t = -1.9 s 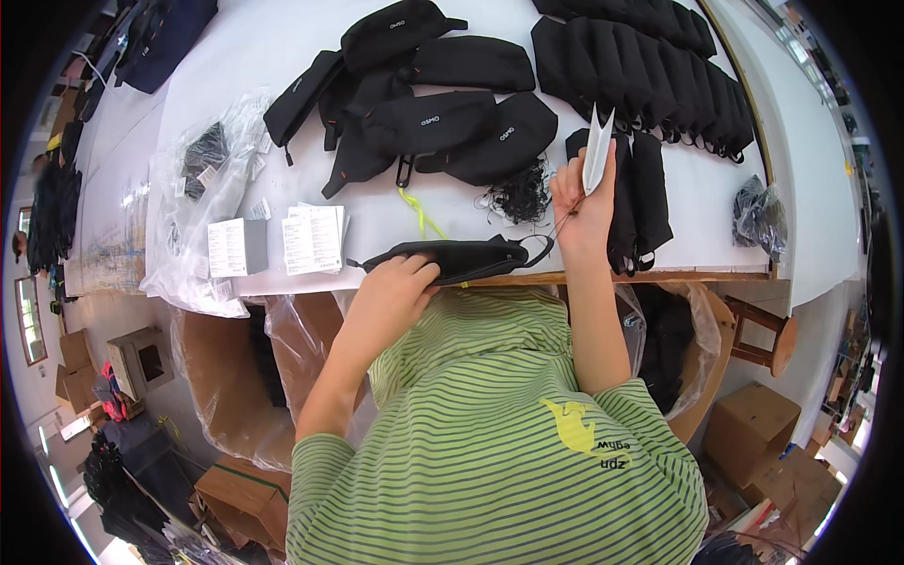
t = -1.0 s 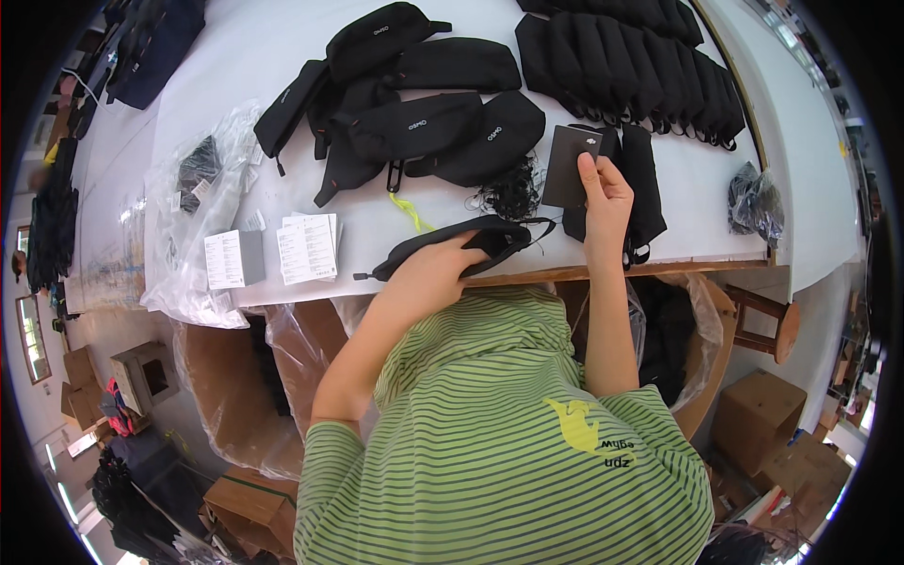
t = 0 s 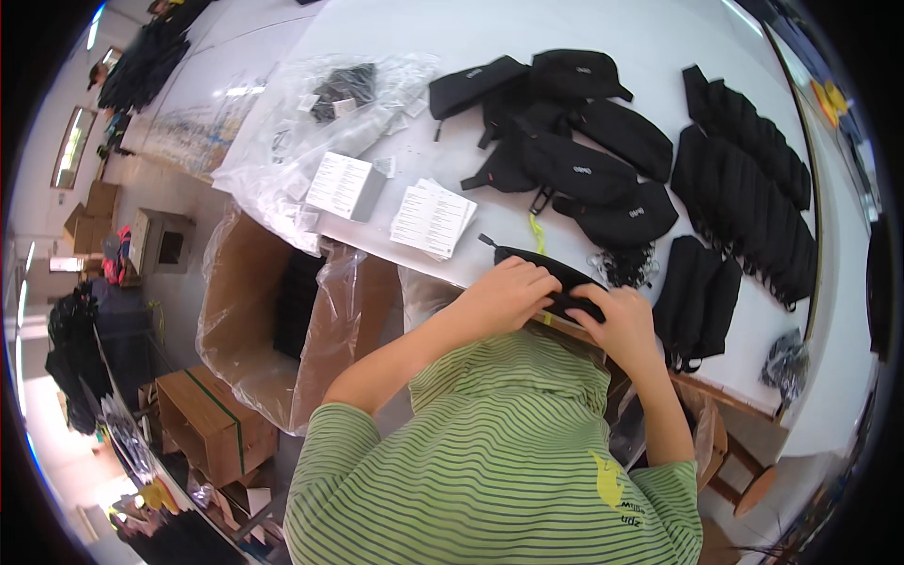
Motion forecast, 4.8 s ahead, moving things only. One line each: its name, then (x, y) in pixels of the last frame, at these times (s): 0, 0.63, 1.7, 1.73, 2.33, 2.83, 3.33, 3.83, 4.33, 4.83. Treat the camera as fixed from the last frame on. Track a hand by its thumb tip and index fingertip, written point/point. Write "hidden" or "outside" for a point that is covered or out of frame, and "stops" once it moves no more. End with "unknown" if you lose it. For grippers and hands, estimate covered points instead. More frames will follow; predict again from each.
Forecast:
black zippered pouch: (551, 284) (548, 281) (553, 287) (553, 287) (550, 290) (532, 252) (562, 298) (563, 300) (532, 257) (526, 261)
left hand: (547, 302)/(555, 290) (385, 174)/(386, 158) (548, 286)/(545, 270) (546, 289)/(544, 272) (533, 287)/(532, 262) (535, 261)/(525, 239) (564, 301)/(568, 283) (570, 295)/(571, 284) (527, 244)/(545, 250) (521, 242)/(538, 252)
right hand: (570, 315)/(582, 299) (580, 311)/(590, 300) (569, 321)/(581, 314) (569, 321)/(581, 315) (577, 312)/(588, 304) (607, 288)/(599, 289) (626, 266)/(604, 249) (609, 270)/(614, 266) (553, 338)/(557, 328) (549, 347)/(555, 336)

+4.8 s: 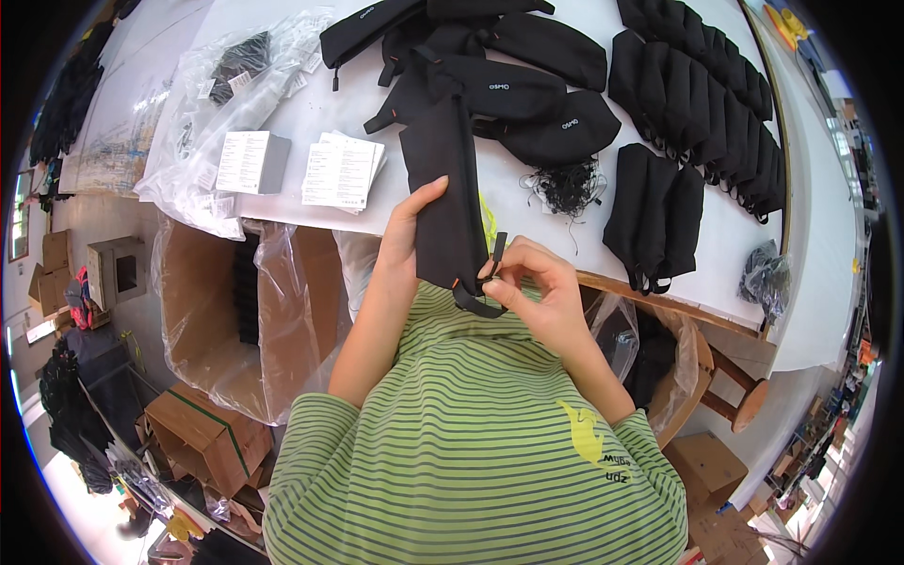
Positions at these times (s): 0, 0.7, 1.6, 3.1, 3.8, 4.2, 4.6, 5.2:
black zippered pouch: (444, 195) (442, 195) (571, 181) (710, 227) (702, 231) (712, 231) stops
left hand: (437, 176)/(459, 184) (433, 181)/(457, 185) (524, 218)/(528, 180) (648, 218)/(640, 216) (642, 256)/(657, 207) (554, 196)/(553, 167) (517, 187)/(511, 174) (520, 181)/(514, 175)
right hand: (485, 288)/(490, 274) (485, 291)/(487, 275) (583, 257)/(604, 198) (689, 258)/(707, 254) (696, 246)/(699, 232) (719, 256)/(733, 247) (663, 231)/(669, 215) (569, 234)/(559, 224)

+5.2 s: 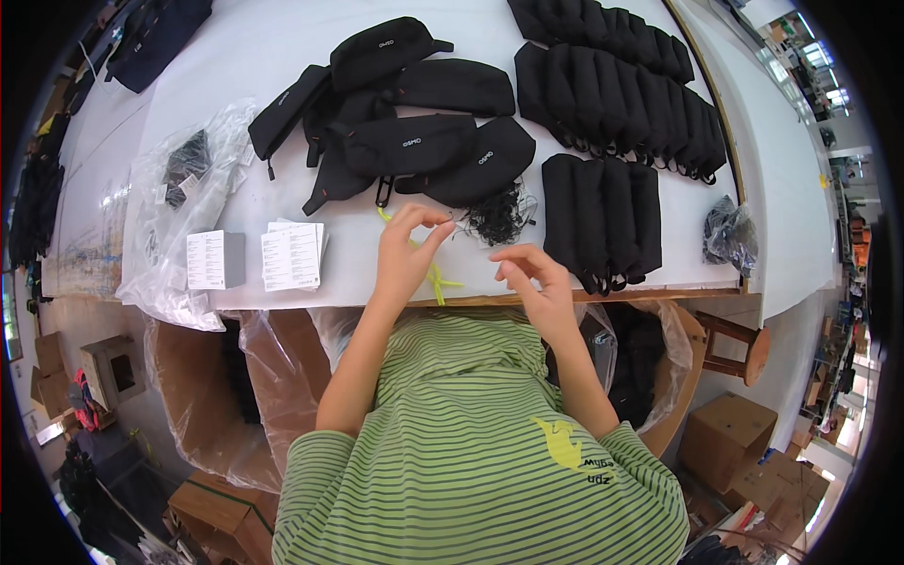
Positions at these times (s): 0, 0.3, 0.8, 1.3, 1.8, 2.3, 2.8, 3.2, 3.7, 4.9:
black folded hang tag: hidden hidden hidden hidden hidden hidden hidden hidden (299, 251) (422, 293)
thin black tag string: (460, 226) (457, 243) (453, 265) (456, 263) (455, 257) (452, 266) (524, 199) (577, 207) (533, 244) (455, 270)
left hand: (451, 228)/(445, 224) (444, 253)/(446, 252) (451, 278)/(449, 273) (460, 280)/(456, 275) (459, 278)/(455, 271) (458, 281)/(455, 275) (469, 250)/(468, 243) (482, 244)/(482, 229) (284, 264)/(250, 253) (436, 288)/(430, 280)
right hand: (505, 266)/(494, 260) (461, 252)/(446, 254) (459, 264)/(462, 265) (460, 265)/(468, 265) (464, 265)/(471, 263) (462, 269)/(462, 266) (537, 210)/(531, 211) (589, 205)/(582, 201) (545, 235)/(549, 237) (459, 284)/(466, 277)

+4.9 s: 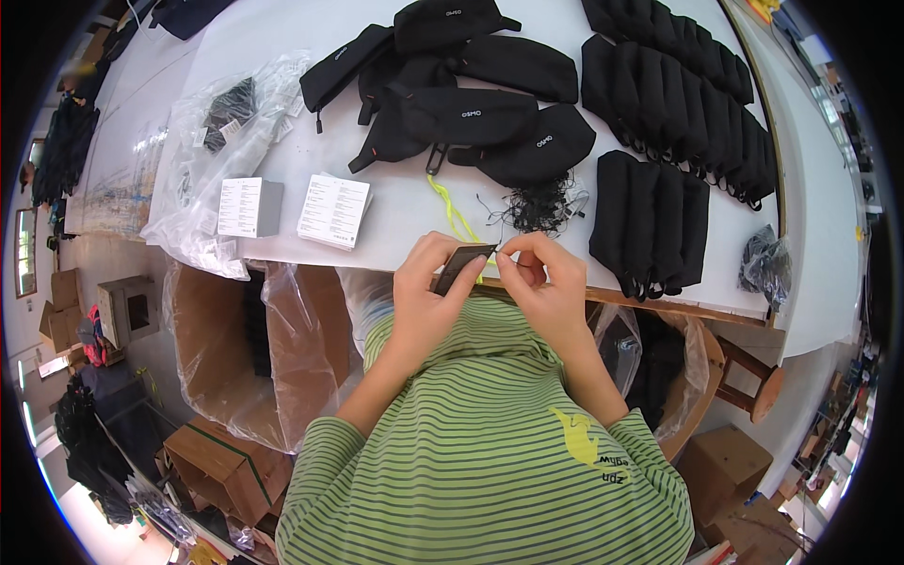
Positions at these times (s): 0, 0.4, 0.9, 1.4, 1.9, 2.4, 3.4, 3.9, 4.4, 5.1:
black zippered pouch: (541, 147) (541, 147) (541, 147) (537, 146) (539, 193) (510, 187) (514, 189) (514, 189) (510, 195) (497, 200)
black folded hang tag: (463, 266) (465, 275) (465, 308) (498, 260) (500, 258) hidden hidden hidden (522, 275) (476, 300)
thin black tag string: (500, 247) (504, 255) (487, 273) (521, 282) (518, 281) (517, 275) (513, 260) (511, 262) hidden hidden
black zippered pouch: (469, 116) (469, 116) (469, 116) (469, 116) (468, 124) (424, 103) stops
left hand: (478, 263)/(473, 254) (480, 273)/(482, 257) (475, 272)/(478, 275) (456, 169)/(448, 154) (494, 248)/(499, 230) (483, 256)/(490, 241) (494, 270)/(491, 263) (507, 277)/(502, 274) (483, 285)/(477, 280) (471, 234)/(455, 220)
right hand: (503, 262)/(510, 257) (504, 262)/(509, 255) (489, 282)/(496, 273) (518, 258)/(516, 260) (514, 263)/(512, 262) (504, 263)/(506, 258) (535, 256)/(533, 244) (519, 265)/(519, 250) (571, 224)/(571, 222) (525, 244)/(533, 240)

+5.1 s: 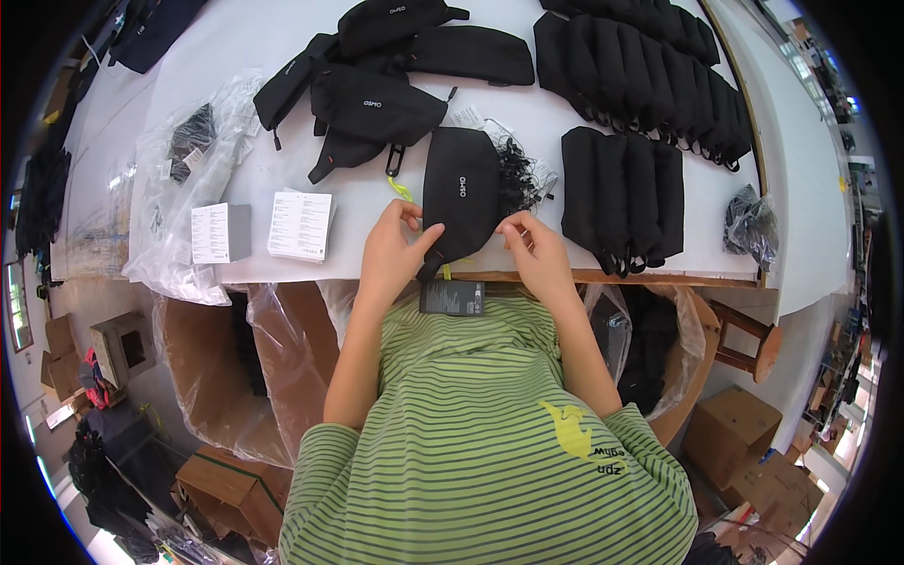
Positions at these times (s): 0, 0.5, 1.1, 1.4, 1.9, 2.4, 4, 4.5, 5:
black zippered pouch: (460, 194) (496, 215) (470, 258) (465, 261) (457, 259) (413, 231) (432, 267) (436, 235) (425, 231)
black folded hang tag: (452, 297) hidden hidden hidden hidden (478, 277) (570, 169) (610, 168) hidden
thin black tag string: hidden hidden hidden hidden hidden (490, 250) (546, 229) (559, 223) hidden
left hand: (438, 231)/(421, 219) (503, 281)/(512, 245) (450, 277)/(469, 255) (444, 278)/(463, 255) (437, 286)/(453, 259) (418, 260)/(424, 239) (411, 296)/(415, 278) (416, 263)/(417, 248) (449, 271)/(459, 237)
right hand: (494, 234)/(503, 228) (520, 267)/(522, 212) (504, 280)/(495, 239) (494, 283)/(485, 248) (482, 252)/(482, 237) (512, 245)/(521, 213) (587, 166)/(562, 184) (609, 163)/(592, 183) (454, 253)/(470, 235)

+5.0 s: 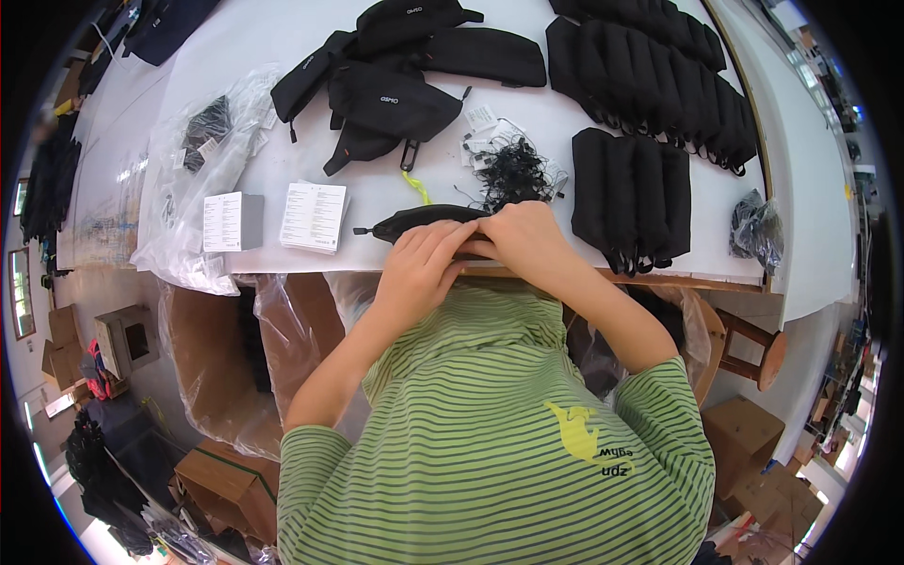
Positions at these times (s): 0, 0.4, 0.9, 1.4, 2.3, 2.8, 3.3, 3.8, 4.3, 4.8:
black zippered pouch: (438, 225) (452, 230) (453, 226) (455, 229) (456, 229) (417, 206) (422, 208) (482, 247) (428, 208) (419, 210)
left hand: (460, 264)/(471, 230) (461, 245)/(459, 232) (479, 121)/(474, 100) (455, 223)/(450, 201) (465, 220)/(463, 213) (397, 225)/(384, 201) (424, 215)/(420, 198) (491, 256)/(489, 233) (423, 204)/(440, 200) (413, 202)/(434, 201)
right hand: (466, 247)/(482, 230) (496, 259)/(502, 241) (498, 250)/(507, 239) (494, 250)/(506, 240) (493, 237)/(498, 223) (484, 238)/(487, 223) (503, 230)/(492, 230) (524, 177)/(532, 164) (475, 257)/(479, 251) (469, 286)/(473, 278)

